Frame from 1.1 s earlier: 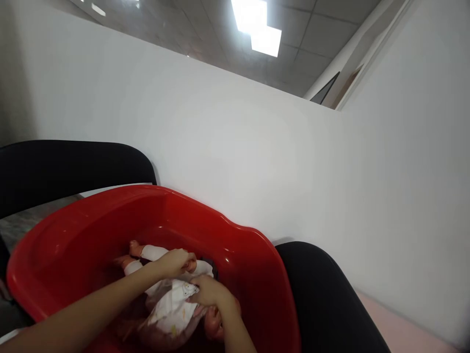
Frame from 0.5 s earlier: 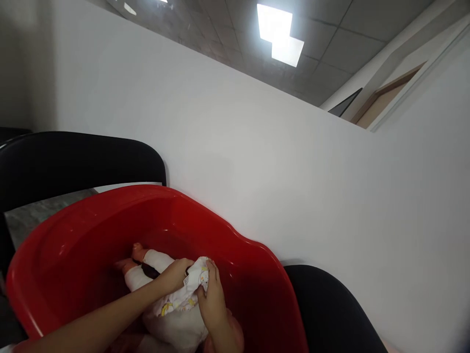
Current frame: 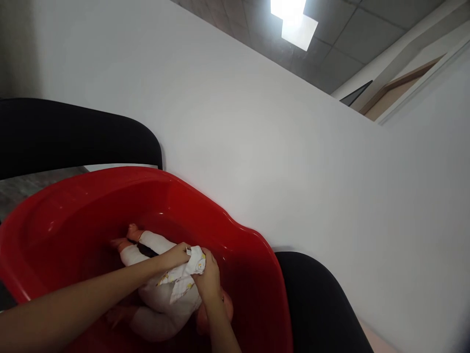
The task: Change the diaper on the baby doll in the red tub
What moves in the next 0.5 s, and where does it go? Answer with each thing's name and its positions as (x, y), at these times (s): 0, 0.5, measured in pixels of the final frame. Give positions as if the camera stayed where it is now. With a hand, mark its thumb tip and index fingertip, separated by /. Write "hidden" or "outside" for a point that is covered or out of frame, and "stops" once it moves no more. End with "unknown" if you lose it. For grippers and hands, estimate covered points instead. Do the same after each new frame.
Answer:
right hand: (194, 269)/(197, 248) (198, 267)/(192, 262)

